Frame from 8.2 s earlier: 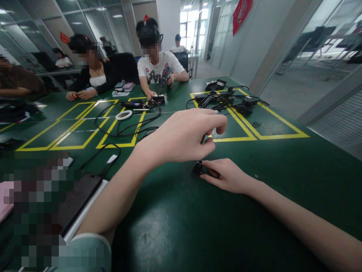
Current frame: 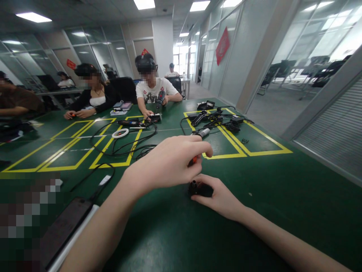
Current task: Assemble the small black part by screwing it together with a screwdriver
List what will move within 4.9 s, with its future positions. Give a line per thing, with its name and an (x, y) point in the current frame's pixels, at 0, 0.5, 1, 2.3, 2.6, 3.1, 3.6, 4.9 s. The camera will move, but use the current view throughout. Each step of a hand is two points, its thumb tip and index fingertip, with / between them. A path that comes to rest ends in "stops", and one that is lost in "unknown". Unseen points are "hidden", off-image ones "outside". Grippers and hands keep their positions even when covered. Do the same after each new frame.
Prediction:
orange and black screwdriver: (193, 161) (194, 165) hidden (196, 168) stops

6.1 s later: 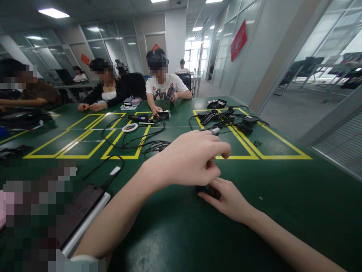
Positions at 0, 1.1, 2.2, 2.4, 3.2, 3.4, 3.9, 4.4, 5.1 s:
left hand: (210, 162)/(217, 164) (210, 159)/(220, 162) (208, 156)/(221, 159) (211, 156)/(221, 159) (211, 160)/(221, 161) (213, 157)/(229, 157) (209, 155)/(224, 157) (207, 161)/(219, 159) (210, 168)/(230, 168)

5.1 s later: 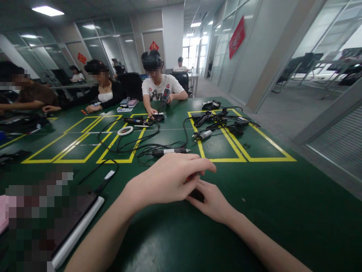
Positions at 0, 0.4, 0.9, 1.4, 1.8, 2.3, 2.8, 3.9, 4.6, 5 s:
orange and black screwdriver: hidden hidden hidden hidden hidden (171, 165) (163, 177) (165, 208) stops
small black part: (196, 195) (192, 191) (191, 187) (190, 183) (191, 184) (189, 183) (189, 183) (189, 184) (193, 181) (198, 178)
left hand: (194, 174)/(212, 174) (197, 176)/(198, 164) (193, 158)/(190, 161) (194, 152)/(191, 155) (189, 152)/(193, 154) (185, 150)/(194, 150) (178, 162)/(179, 163) (183, 185)/(184, 184) (184, 180)/(183, 181) (183, 178)/(183, 181)
right hand: (187, 196)/(185, 191) (186, 196)/(184, 189) (187, 192)/(183, 181) (187, 187)/(184, 181) (188, 188)/(185, 183) (187, 188)/(185, 183) (186, 189)/(184, 182) (188, 189)/(186, 185) (188, 185)/(185, 181) (196, 179)/(188, 166)

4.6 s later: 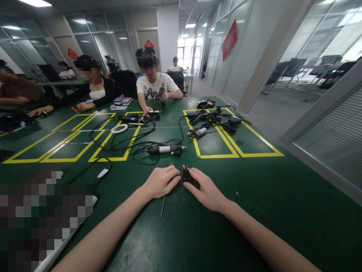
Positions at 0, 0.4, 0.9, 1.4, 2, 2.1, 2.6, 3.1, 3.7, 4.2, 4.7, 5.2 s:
orange and black screwdriver: (164, 200) (164, 200) (164, 200) (164, 200) (164, 200) (164, 200) (164, 200) (164, 200) (162, 180) (158, 166) hidden hidden
small black part: (189, 178) (193, 174) (193, 178) (189, 180) (192, 173) (189, 174) (184, 174) (181, 178) stops
left hand: (179, 177)/(178, 178) (178, 175)/(179, 178) (189, 178)/(188, 171) (193, 186)/(192, 182) (182, 179)/(188, 169) (186, 178)/(188, 169) (185, 175)/(183, 169) (184, 179)/(185, 172) (171, 174)/(167, 167) (172, 156)/(172, 139) (179, 163)/(184, 150) (180, 186)/(180, 177)
right hand: (184, 182)/(181, 178) (191, 175)/(183, 163) (195, 180)/(190, 171) (191, 182)/(195, 181) (194, 176)/(199, 175) (191, 178)/(197, 174) (188, 182)/(191, 175) (188, 182)/(186, 176) (191, 169)/(184, 168) (193, 170)/(187, 166) (185, 151)/(183, 136) (184, 155)/(180, 145)

